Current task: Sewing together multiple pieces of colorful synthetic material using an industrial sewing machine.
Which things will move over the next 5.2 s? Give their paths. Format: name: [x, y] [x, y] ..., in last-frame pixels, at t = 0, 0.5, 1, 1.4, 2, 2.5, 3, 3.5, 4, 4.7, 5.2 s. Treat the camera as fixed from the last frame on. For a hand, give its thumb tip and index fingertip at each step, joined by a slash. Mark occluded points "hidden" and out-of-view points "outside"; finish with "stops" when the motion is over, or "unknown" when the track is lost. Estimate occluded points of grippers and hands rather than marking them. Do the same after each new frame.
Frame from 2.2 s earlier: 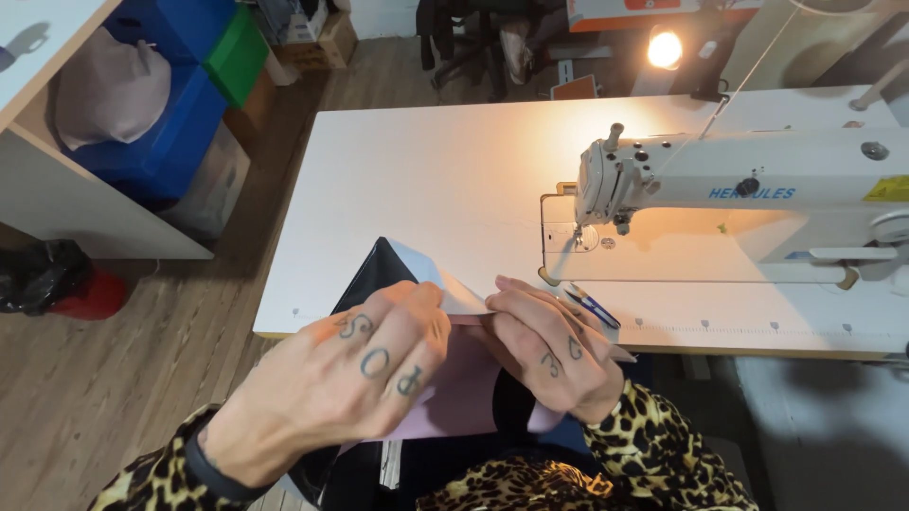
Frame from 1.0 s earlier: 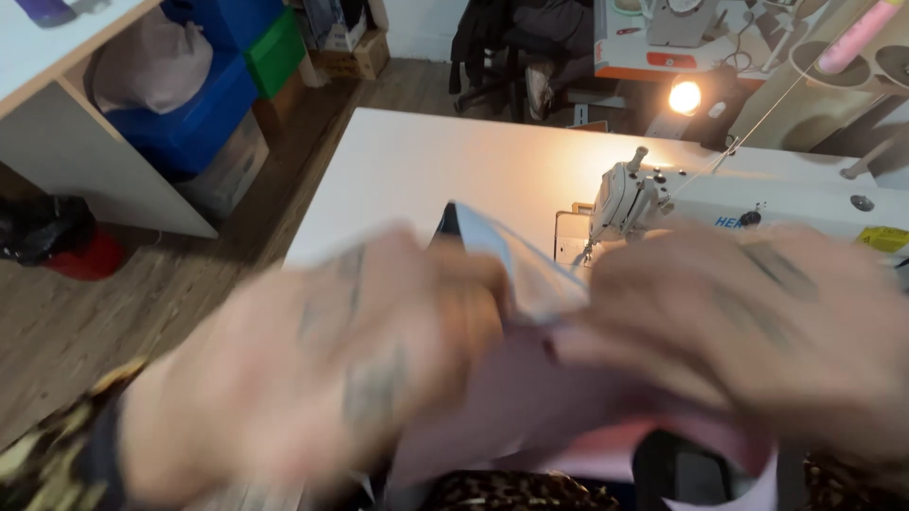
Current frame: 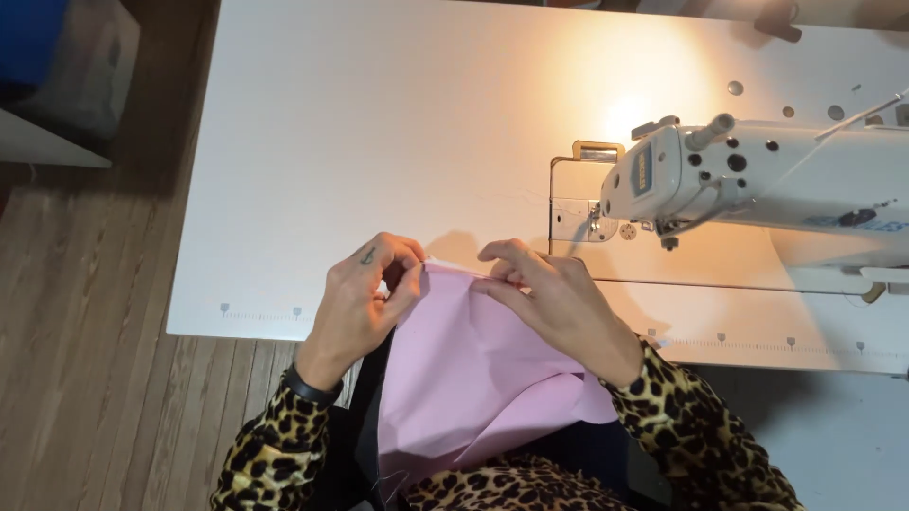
pink, black and pale blue fabric panel: [469, 372] [465, 363] [467, 362] [466, 366] [470, 357] [464, 371] [455, 380] [455, 379] [459, 378] [471, 385] [477, 400]
left hand: [419, 272]/[410, 268] [423, 268]/[410, 265] [436, 270]/[439, 262] [427, 278]/[425, 267] [426, 269]/[429, 249] [436, 267]/[437, 254] [435, 267]/[431, 271] [446, 288]/[442, 271] [436, 280]/[436, 266] [439, 286]/[437, 279] [432, 297]/[430, 289]
right hand: [480, 288]/[492, 258] [482, 286]/[486, 275] [484, 287]/[488, 276] [491, 292]/[493, 284] [489, 285]/[499, 277] [455, 282]/[462, 266] [453, 285]/[450, 266] [459, 279]/[458, 261] [457, 288]/[459, 271] [454, 295]/[461, 277] [469, 294]/[466, 293]

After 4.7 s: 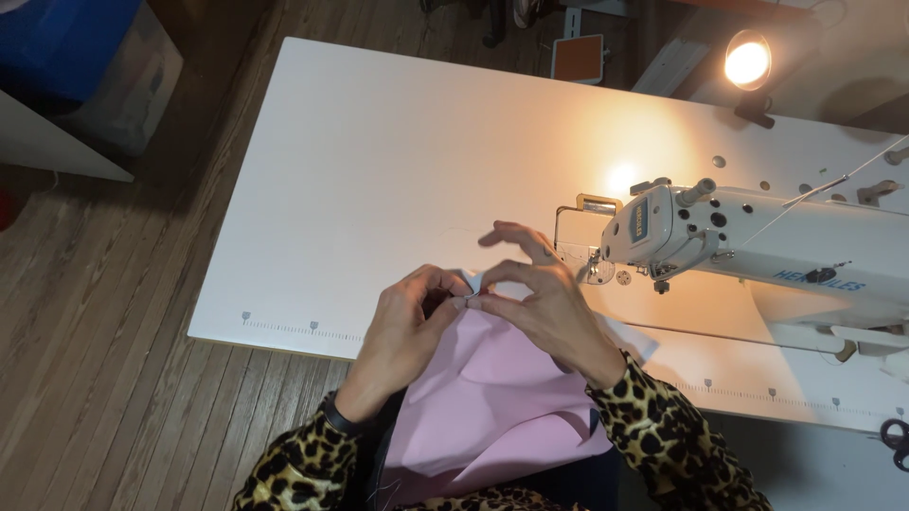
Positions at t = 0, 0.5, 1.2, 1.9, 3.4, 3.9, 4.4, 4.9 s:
pink, black and pale blue fabric panel: [483, 395] [490, 406] [483, 417] [485, 417] [488, 438] [495, 453] [499, 461] [506, 462]
left hand: [460, 301]/[458, 295] [458, 307]/[456, 300] [463, 337]/[483, 298] [470, 318]/[469, 309] [462, 359]/[484, 326] [464, 380]/[485, 348] [476, 353]/[477, 339] [490, 356]/[477, 358]
right hand: [473, 310]/[481, 294] [487, 311]/[485, 308] [494, 323]/[494, 328] [502, 324]/[508, 326] [510, 334]/[510, 326] [520, 349]/[515, 333] [518, 369]/[522, 353] [527, 363]/[550, 352]

